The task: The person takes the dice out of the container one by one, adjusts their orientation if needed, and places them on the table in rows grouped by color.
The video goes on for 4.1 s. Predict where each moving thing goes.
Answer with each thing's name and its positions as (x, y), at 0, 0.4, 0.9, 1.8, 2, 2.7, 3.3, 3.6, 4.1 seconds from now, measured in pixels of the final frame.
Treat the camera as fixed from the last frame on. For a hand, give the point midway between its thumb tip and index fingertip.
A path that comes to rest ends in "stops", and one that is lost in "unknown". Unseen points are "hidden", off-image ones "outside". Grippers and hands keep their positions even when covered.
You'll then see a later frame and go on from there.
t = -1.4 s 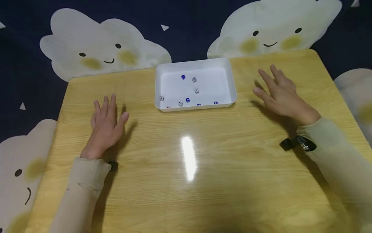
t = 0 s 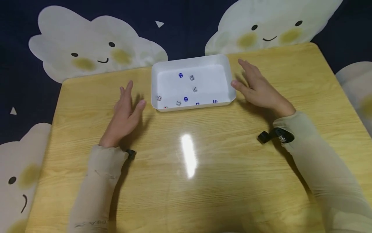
white plastic tray: (194, 83) (194, 83) (194, 83) (194, 84) (195, 85) (200, 87) (204, 89) (206, 90) (209, 91)
left hand: (140, 90) (147, 87) (157, 88) (157, 94) (158, 94) (162, 97) (166, 100) (167, 101) (171, 103)
right hand: (237, 71) (234, 71) (231, 77) (233, 80) (234, 81) (238, 84) (243, 82) (246, 83) (249, 84)

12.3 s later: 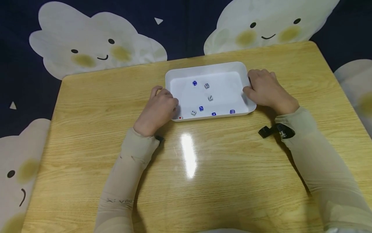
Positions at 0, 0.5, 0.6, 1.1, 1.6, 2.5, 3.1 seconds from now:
left hand: (174, 110) (178, 106) (179, 105) (180, 103) (176, 102) (165, 93) (158, 93)

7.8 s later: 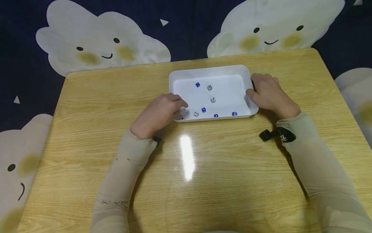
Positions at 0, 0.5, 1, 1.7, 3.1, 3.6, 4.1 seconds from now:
white die with red dot: (183, 118) hidden hidden (184, 116) (185, 115) (184, 114) (183, 111)
left hand: (185, 110) (186, 114) (187, 115) (188, 119) (188, 116) (188, 115) (186, 111)

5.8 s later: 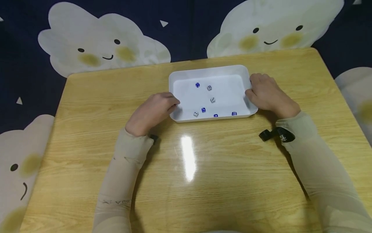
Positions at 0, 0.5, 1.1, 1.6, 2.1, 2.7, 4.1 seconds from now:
left hand: (178, 105) (177, 104) (169, 100) (164, 99) (162, 100) (159, 102) (160, 103)

